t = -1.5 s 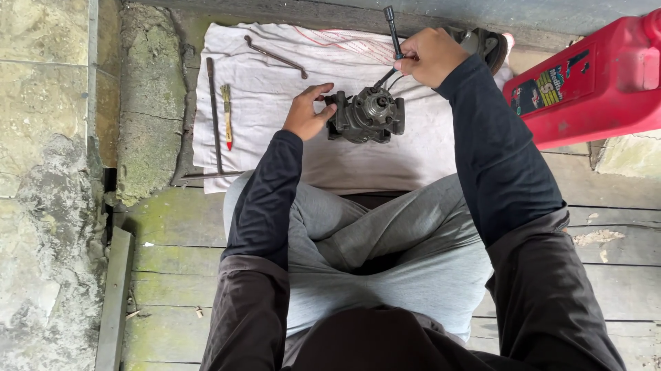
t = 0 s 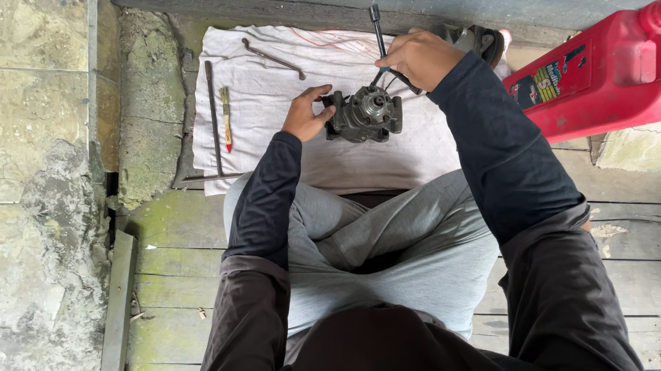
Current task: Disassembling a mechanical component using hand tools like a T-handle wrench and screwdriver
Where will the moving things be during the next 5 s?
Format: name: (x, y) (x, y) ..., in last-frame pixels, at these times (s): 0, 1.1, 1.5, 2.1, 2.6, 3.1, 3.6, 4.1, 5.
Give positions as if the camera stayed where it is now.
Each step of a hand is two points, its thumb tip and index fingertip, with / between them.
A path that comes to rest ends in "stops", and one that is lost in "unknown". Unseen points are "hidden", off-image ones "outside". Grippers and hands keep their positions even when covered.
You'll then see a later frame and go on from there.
black Y-shaped socket wrench: (385, 64) (387, 64) (386, 63) (391, 58) (389, 64) (390, 54) (387, 66) (391, 53) (399, 57)
right hand: (401, 63)/(381, 64) (388, 72)/(380, 57) (396, 64)/(373, 44) (393, 64)/(379, 69) (405, 62)/(380, 39) (398, 58)/(380, 59) (396, 75)/(388, 46) (401, 55)/(379, 64) (387, 62)/(391, 47)

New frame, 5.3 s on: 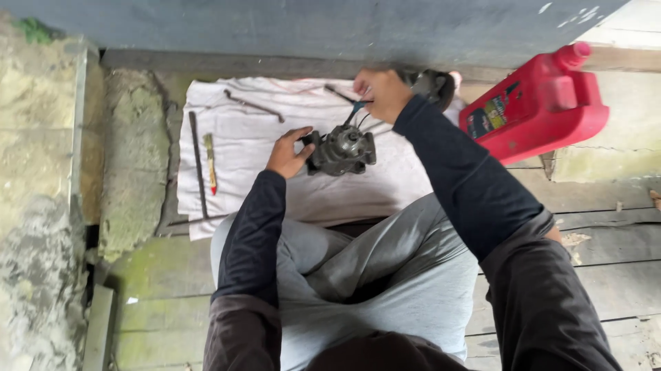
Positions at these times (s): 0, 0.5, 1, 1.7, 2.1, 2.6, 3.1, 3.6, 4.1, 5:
black Y-shaped socket wrench: (358, 105) (355, 108) (351, 106) (341, 109) (343, 108) (328, 115) (334, 111) (328, 109) (336, 110) (332, 101)
right hand: (370, 103)/(359, 91) (365, 97)/(352, 104) (371, 102)/(354, 97) (368, 108)/(362, 93) (367, 107)/(352, 104) (373, 105)/(358, 104) (371, 110)/(367, 102) (360, 109)/(358, 101) (368, 111)/(360, 97) (377, 95)/(371, 86)

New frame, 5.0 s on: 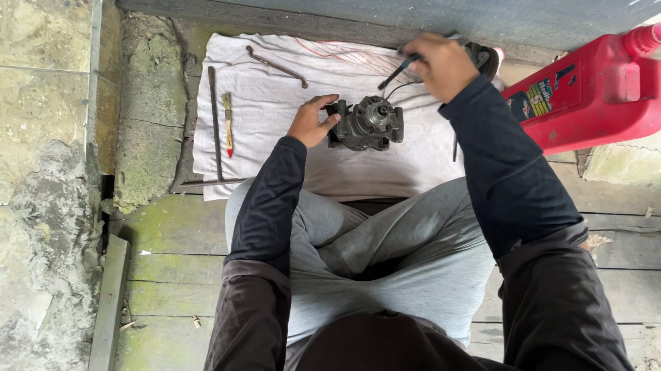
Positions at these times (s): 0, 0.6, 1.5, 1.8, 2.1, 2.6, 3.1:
black Y-shaped socket wrench: (411, 59) (438, 110) (413, 135) stops
right hand: (413, 64)/(408, 52) (434, 109)/(435, 108) (411, 115)/(410, 110) (378, 96)/(383, 88) (376, 99)/(378, 93) (373, 105)/(379, 97) (379, 104)/(378, 96)

